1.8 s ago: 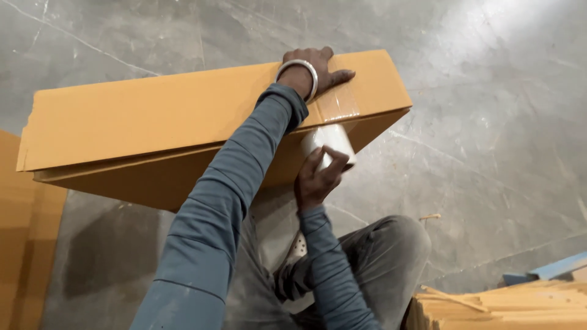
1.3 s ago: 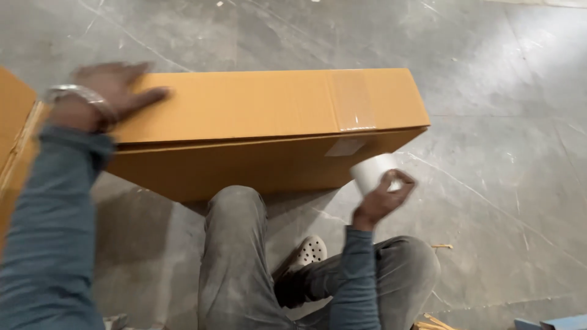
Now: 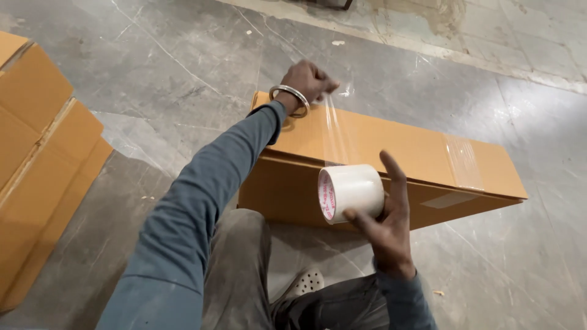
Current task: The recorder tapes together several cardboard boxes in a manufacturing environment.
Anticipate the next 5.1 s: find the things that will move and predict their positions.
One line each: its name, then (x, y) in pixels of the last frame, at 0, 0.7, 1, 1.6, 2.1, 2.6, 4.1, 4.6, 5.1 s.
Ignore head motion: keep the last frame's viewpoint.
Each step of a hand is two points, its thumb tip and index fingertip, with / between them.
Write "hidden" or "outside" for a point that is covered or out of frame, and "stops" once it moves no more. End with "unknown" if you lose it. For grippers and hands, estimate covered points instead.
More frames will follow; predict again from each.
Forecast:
taped brown cardboard box: (371, 170) (378, 184) stops
roll of clear packing tape: (350, 193) (358, 181) (353, 184) (345, 178) stops
left hand: (339, 86)/(332, 90) (336, 104)/(328, 106) (330, 108)/(323, 112) (325, 123)/(312, 123) (325, 127)/(310, 129) (321, 131)/(310, 130) (349, 123)/(336, 125) (358, 129)/(331, 138) (360, 116)/(336, 137)
right hand: (346, 205)/(386, 151) (356, 195)/(381, 159) (350, 198)/(374, 161) (349, 183)/(362, 153) (349, 182)/(361, 153) (348, 181)/(369, 148) (350, 191)/(373, 157) stops

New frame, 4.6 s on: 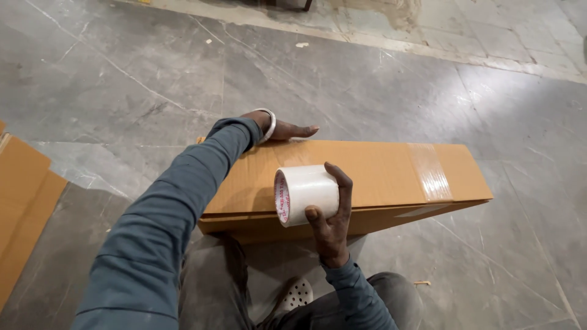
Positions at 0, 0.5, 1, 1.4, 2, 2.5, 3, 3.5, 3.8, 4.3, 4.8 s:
taped brown cardboard box: (344, 191) (347, 189) (348, 190) (346, 197) (338, 205) (344, 201) (342, 189) (349, 187) stops
roll of clear packing tape: (307, 194) (309, 194) (308, 193) (307, 194) (303, 242) (291, 261) (288, 244) (296, 238) (295, 241) (293, 247) (289, 243)
left hand: (318, 133)/(294, 142) (317, 119)/(299, 142) (321, 133)/(299, 139) (265, 184)/(266, 164) (258, 216)/(263, 185) (268, 219)/(263, 185) (329, 202)/(311, 156) (344, 137)/(310, 140) (322, 213)/(332, 181) (313, 223)/(310, 220) (311, 224)/(309, 219)
right hand: (309, 209)/(330, 167) (311, 208)/(332, 166) (311, 206)/(332, 165) (314, 204)/(333, 166) (306, 223)/(307, 218) (294, 249)/(293, 250) (291, 228)/(291, 227) (294, 221)/(293, 222) (297, 222)/(299, 212) (304, 233)/(315, 214) (301, 225)/(298, 215)

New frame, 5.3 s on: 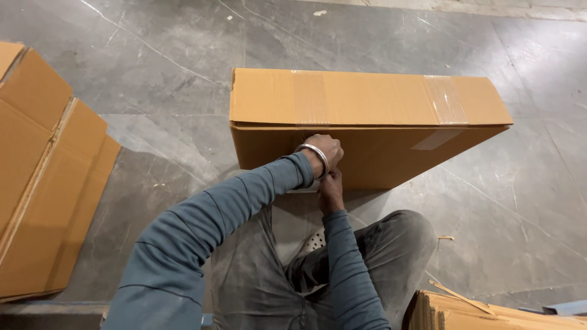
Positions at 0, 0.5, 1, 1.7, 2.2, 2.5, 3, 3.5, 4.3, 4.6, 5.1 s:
taped brown cardboard box: (362, 125) (362, 125) (360, 115) (338, 77) (341, 77) (343, 72) (345, 69) (337, 70) (332, 66) (331, 72) (331, 72)
roll of clear packing tape: (305, 183) (388, 142) (369, 86) (384, 78) (362, 127) (370, 115) (376, 105) (361, 123) (348, 129) (350, 124) (345, 135)
left hand: (329, 161)/(326, 158) (330, 152)/(326, 155) (329, 159)/(333, 159) (308, 89)/(281, 66) (318, 73)/(323, 62) (314, 67)/(325, 70) (310, 64)/(317, 85) (307, 62)/(318, 82) (303, 59)/(316, 76) (303, 63)/(313, 79) (301, 65)/(312, 81)
right hand: (322, 167)/(317, 167) (396, 130)/(395, 130) (348, 90)/(352, 94) (385, 87)/(384, 87) (374, 122)/(369, 128) (381, 117)/(373, 122) (388, 107)/(382, 112) (375, 118)/(371, 121) (365, 124)/(360, 130) (371, 121)/(366, 129) (361, 128)/(358, 134)

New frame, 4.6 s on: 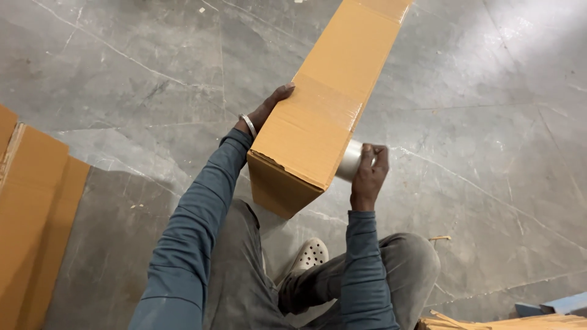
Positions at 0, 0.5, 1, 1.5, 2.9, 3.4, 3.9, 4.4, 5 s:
taped brown cardboard box: (326, 99) (325, 99) (328, 99) (314, 94) (238, 74) (26, 93) outside outside outside
roll of clear packing tape: (353, 160) (348, 171) (352, 162) (333, 170) (311, 224) stops
left hand: (292, 86)/(305, 97) (290, 87)/(303, 98) (290, 86)/(304, 90) (282, 87)/(288, 70) (174, 92)/(152, 87) outside outside outside outside
right hand: (374, 144)/(369, 151) (363, 152)/(359, 157) (360, 146)/(358, 152) (347, 154)/(345, 158) (296, 179)/(290, 182) (190, 97)/(189, 76) (107, 158)/(101, 127) (218, 150)/(218, 135) (229, 155)/(228, 147)

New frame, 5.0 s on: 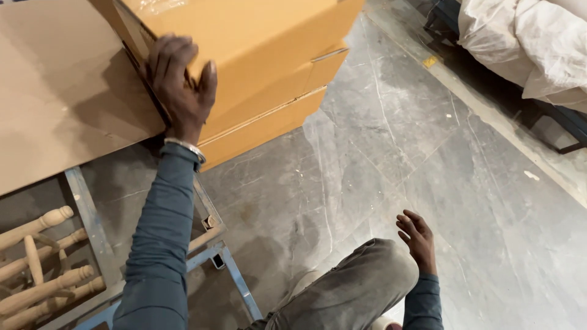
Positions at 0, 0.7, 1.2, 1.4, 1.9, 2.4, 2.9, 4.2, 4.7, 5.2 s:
taped brown cardboard box: (248, 37) (280, 43) (271, 35) (381, 58) stops
untaped brown cardboard box: hidden hidden hidden hidden hidden hidden outside (491, 261) (495, 286) (485, 262)
left hand: (214, 63)/(199, 50) (216, 61)/(185, 30) (197, 46)/(171, 19) (183, 53)/(176, 54) outside outside outside (481, 187)/(509, 179) (499, 268)/(569, 260) (502, 286)/(498, 261)
right hand: (406, 219)/(405, 211) (412, 243)/(409, 237) (418, 247)/(414, 241) (435, 246)/(432, 239) (463, 297)/(472, 283) (455, 320)/(467, 307) (445, 317)/(454, 302) outside/(526, 325) outside/(560, 289) (570, 318)/(577, 300)

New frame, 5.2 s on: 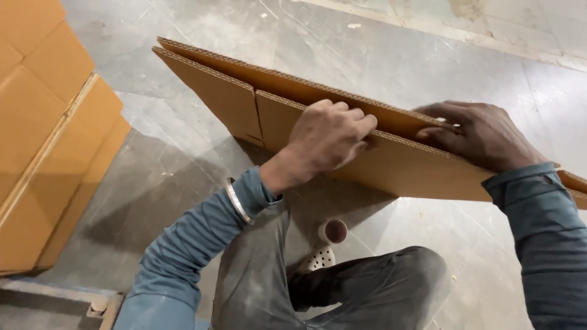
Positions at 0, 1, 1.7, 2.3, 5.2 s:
untaped brown cardboard box: (353, 138) (359, 138) (359, 136) (361, 134) (348, 124)
left hand: (372, 149)/(358, 132) (283, 135)/(266, 127) (206, 50)/outside (237, 89)/(242, 90) (156, 130)/(167, 106)
right hand: (427, 131)/(425, 112) (467, 92)/(477, 86) (441, 79)/(447, 78) (500, 73)/(493, 63) (512, 199)/(500, 201)

